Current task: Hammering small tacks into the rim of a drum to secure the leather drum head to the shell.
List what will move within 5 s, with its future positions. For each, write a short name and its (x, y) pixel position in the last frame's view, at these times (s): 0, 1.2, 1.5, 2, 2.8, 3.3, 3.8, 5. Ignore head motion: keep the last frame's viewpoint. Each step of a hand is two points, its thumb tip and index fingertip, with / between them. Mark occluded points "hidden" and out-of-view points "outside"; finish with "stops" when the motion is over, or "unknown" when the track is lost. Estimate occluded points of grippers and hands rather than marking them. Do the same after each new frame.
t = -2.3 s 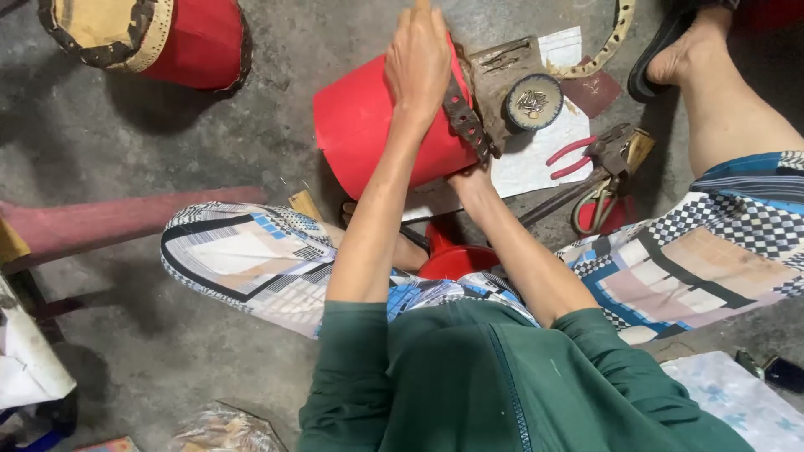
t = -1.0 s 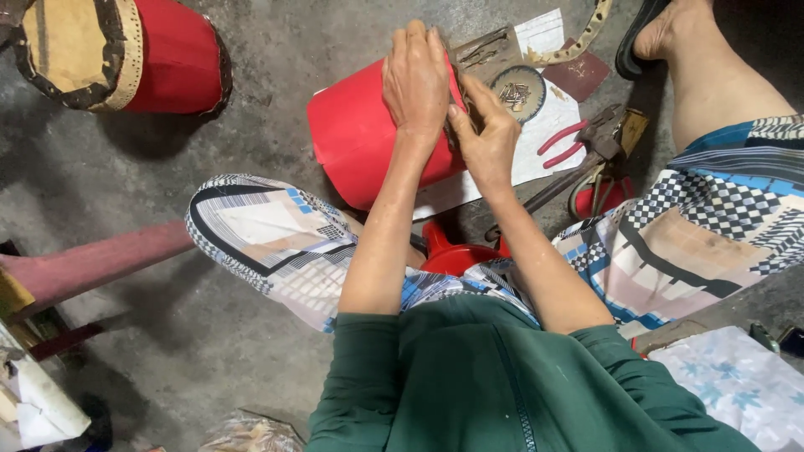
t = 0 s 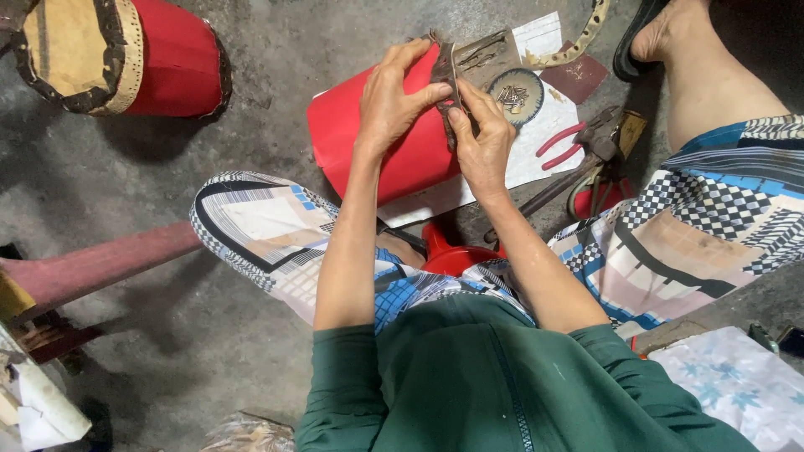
red drum with perforated brown leather rim: (389, 128) (387, 126) (387, 127) (386, 125) (391, 118) (395, 119) (395, 121) (404, 144)
left hand: (450, 86)/(428, 42) (441, 85)/(428, 40) (441, 84)/(430, 37) (451, 77)/(432, 37) (447, 62)/(431, 33) (446, 63)/(429, 23) (446, 64)/(443, 34) (469, 123)/(442, 79)
right hand: (452, 106)/(459, 82) (450, 102)/(451, 67) (451, 102)/(451, 65) (450, 96)/(456, 63) (486, 101)/(470, 69) (510, 82)/(494, 59) (484, 135)/(480, 129) (477, 115)/(472, 74)

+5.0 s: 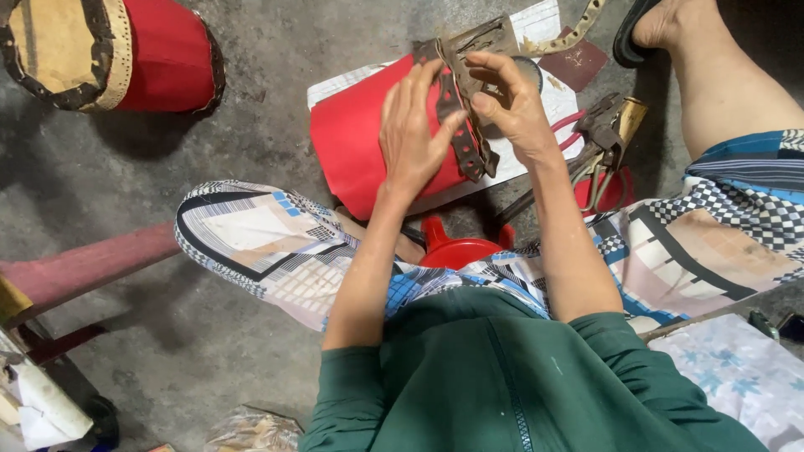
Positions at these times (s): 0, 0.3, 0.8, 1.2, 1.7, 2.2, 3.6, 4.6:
red drum with perforated brown leather rim: (400, 132) (401, 149) (402, 151) (405, 150) (401, 145) (400, 136) (374, 120) (403, 94)
left hand: (466, 109)/(437, 63) (475, 153)/(443, 113) (476, 161)/(446, 124) (481, 161)/(446, 117) (472, 142)/(445, 100) (457, 118)/(447, 90) (364, 77)/(366, 51) (330, 115)/(324, 92)
right hand: (473, 100)/(469, 58) (458, 131)/(447, 71) (458, 143)/(450, 117) (459, 139)/(451, 114) (455, 118)/(446, 97) (473, 102)/(459, 58) (469, 119)/(450, 124) (483, 126)/(501, 31)

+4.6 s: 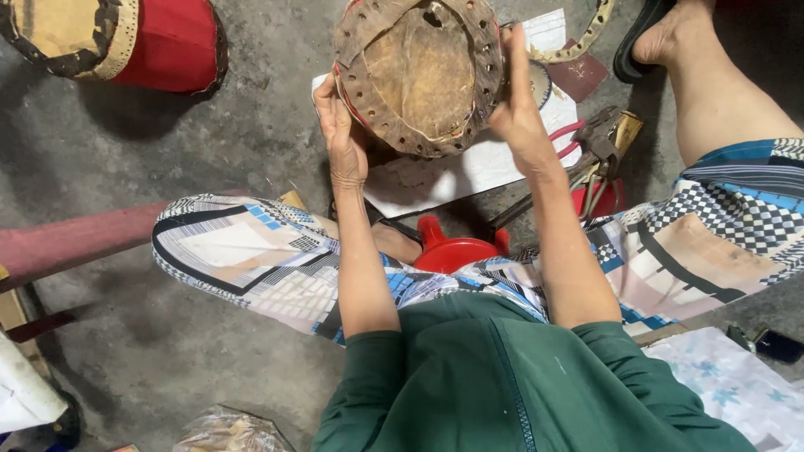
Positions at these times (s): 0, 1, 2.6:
right hand: (501, 115)/(520, 26) (478, 121)/(498, 29) (520, 11)/(473, 5)

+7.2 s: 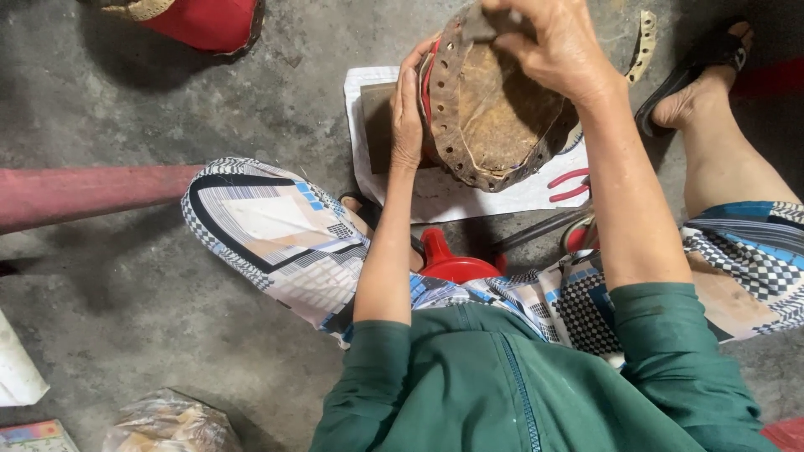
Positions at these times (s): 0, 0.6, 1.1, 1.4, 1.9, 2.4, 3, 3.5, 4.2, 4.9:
red drum with perforated brown leather rim: (492, 98) (492, 97) (494, 90) (496, 89) (492, 91) (493, 93) (497, 90) (498, 94) (429, 111) (437, 123)
left hand: (408, 72)/(432, 42) (404, 72)/(423, 43) (403, 71)/(420, 42) (400, 69)/(417, 36) (401, 71)/(416, 41) (403, 69)/(423, 38) (405, 67)/(422, 44) (404, 69)/(422, 48) (476, 34)/(483, 30) (502, 52)/(499, 55)
right hand: (490, 44)/(479, 12) (473, 45)/outside outside (596, 72)/(586, 51) (574, 63)/(588, 25) (572, 62)/(587, 25) (597, 62)/(600, 29) (602, 92)/(580, 60) (522, 119)/(492, 107) (496, 140)/(482, 135)

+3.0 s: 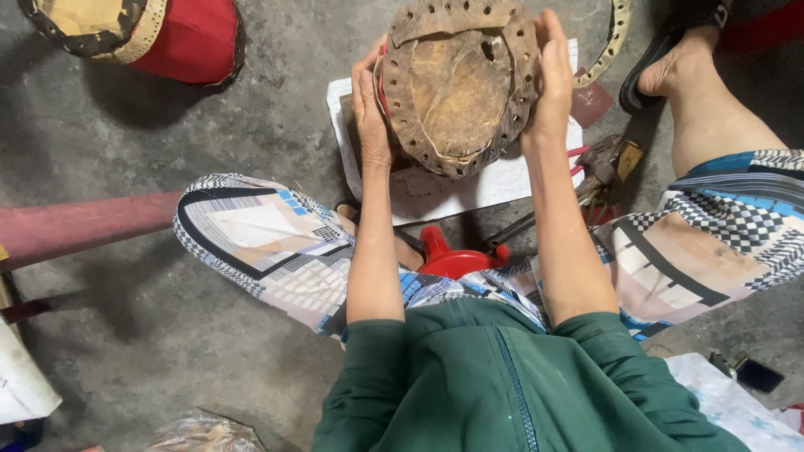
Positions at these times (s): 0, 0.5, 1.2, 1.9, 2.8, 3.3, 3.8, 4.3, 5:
red drum with perforated brown leather rim: (456, 85) (457, 89) (393, 114) (410, 125) (483, 82) (459, 98) (463, 110) (474, 95) (455, 91)
left hand: (365, 76)/(380, 52) (364, 78)/(379, 56) (416, 35)/(425, 31) (456, 49)/(456, 52) (399, 55)/(413, 35) (368, 90)/(382, 79) (374, 96)/(387, 87) (381, 85)/(393, 71) (368, 72)/(376, 57)
right hand: (545, 45)/(548, 13) (554, 73)/(533, 45) (489, 110)/(460, 103) (476, 135)/(461, 132) (565, 74)/(535, 72) (546, 72)/(537, 63) (541, 83)/(534, 72) (561, 61)/(564, 51) (387, 96)/(378, 62)

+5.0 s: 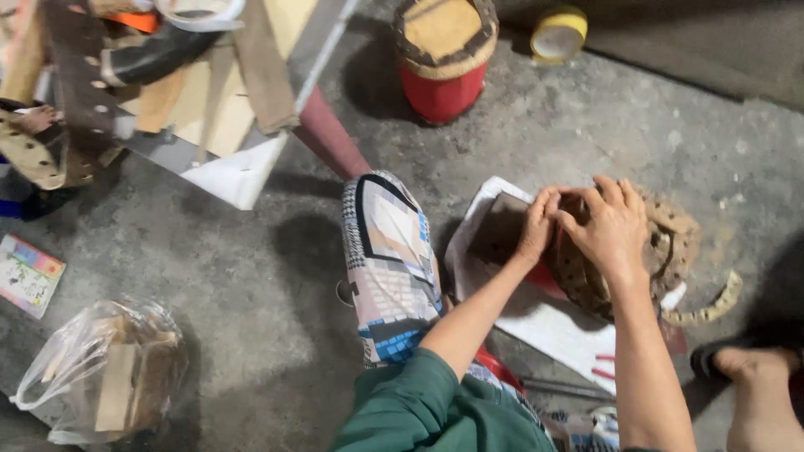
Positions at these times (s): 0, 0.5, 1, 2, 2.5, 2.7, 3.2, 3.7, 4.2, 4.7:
red drum with perforated brown leather rim: (609, 249) (618, 249) (619, 248) (626, 250) (618, 238) (567, 226) (531, 231) (532, 233) (536, 233) (561, 235)
left hand: (555, 191)/(567, 187) (552, 209)/(561, 196) (564, 207)/(578, 190) (571, 208)/(584, 190) (616, 213)/(634, 193) (620, 231)/(629, 207) (605, 251)/(609, 225) (609, 255)/(611, 229) (610, 257)/(612, 232) (611, 259)/(616, 235)
right hand: (563, 215)/(575, 192) (558, 214)/(574, 197) (641, 205)/(660, 177) (684, 255)/(682, 259) (687, 260)/(672, 253) (636, 254)/(614, 241) (583, 249)/(575, 242) (580, 255)/(576, 247) (580, 255)/(577, 251) (617, 244)/(638, 238)

